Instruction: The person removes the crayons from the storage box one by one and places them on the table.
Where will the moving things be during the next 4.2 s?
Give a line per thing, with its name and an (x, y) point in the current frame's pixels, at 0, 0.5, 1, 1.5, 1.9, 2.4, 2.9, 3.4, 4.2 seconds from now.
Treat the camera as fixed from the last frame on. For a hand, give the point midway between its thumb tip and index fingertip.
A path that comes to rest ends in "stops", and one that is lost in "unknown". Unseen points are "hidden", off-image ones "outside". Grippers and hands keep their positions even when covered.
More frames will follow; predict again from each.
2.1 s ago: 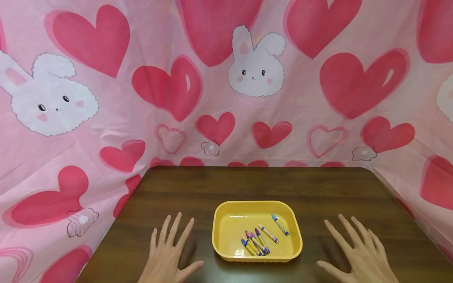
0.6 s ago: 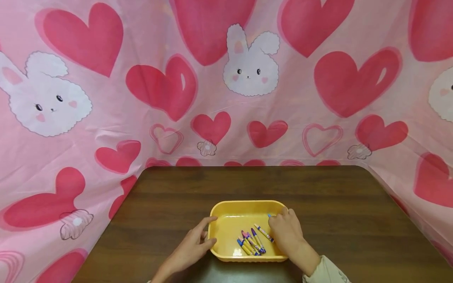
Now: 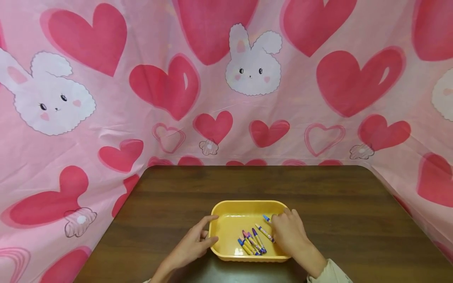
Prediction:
light blue crayon: (270, 223) (284, 217) (301, 230) (299, 240) stops
peach crayon: (265, 233) (265, 233) (265, 233) (265, 233) (265, 233) (265, 233) (265, 233) (265, 233) (252, 230)
yellow plastic storage box: (253, 230) (251, 231) (247, 232) stops
left hand: (218, 231) (214, 231) (211, 233) stops
right hand: (278, 232) (289, 227) (304, 239) (303, 248) (302, 251) (305, 250) (296, 231) (276, 221) (258, 233)

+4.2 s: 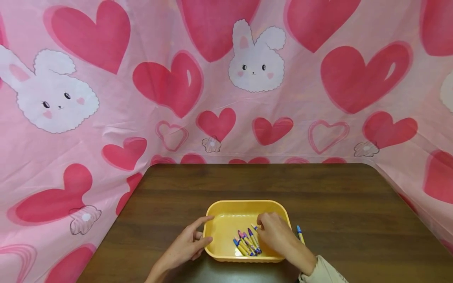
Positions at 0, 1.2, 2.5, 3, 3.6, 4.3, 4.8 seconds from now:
peach crayon: (257, 229) (259, 227) (298, 225) (307, 237) (306, 239) stops
right hand: (261, 231) (262, 233) (298, 228) (306, 239) (308, 242) (308, 241) (300, 226)

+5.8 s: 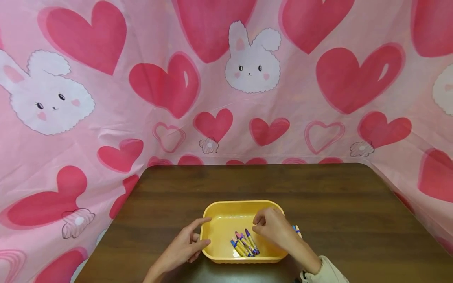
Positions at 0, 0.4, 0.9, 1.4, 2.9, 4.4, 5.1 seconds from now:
pink crayon: (245, 244) (245, 244) (245, 244) (245, 243) (278, 225) (305, 239) (304, 238)
right hand: (254, 229) (251, 239) (249, 246) (252, 249) (280, 232) (308, 245) unknown

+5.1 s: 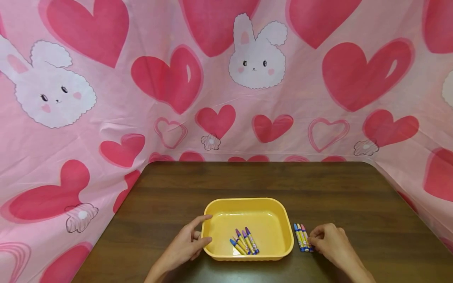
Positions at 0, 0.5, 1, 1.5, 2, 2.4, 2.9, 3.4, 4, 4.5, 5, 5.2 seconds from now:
dark purple crayon: (252, 240) (252, 240) (252, 240) (252, 240) (252, 240) (249, 236) (248, 237) (254, 232) (262, 229) (275, 224) (299, 225) (306, 227)

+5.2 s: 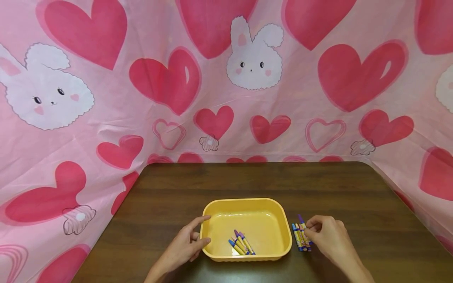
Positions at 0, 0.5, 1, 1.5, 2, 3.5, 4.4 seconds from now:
dark purple crayon: (304, 226) (312, 235) (310, 239) stops
right hand: (308, 233) (316, 240) (313, 241) (312, 240) (305, 232) (254, 234) (249, 245)

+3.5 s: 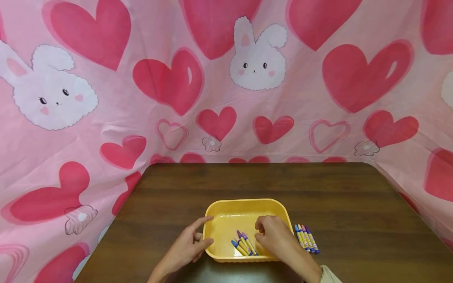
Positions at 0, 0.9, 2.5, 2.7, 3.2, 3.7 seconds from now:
lilac crayon: (249, 244) (247, 239) (260, 228) (265, 227) (285, 223) (305, 224)
right hand: (257, 235) (252, 246) (264, 234) (270, 233) (289, 229) (307, 229)

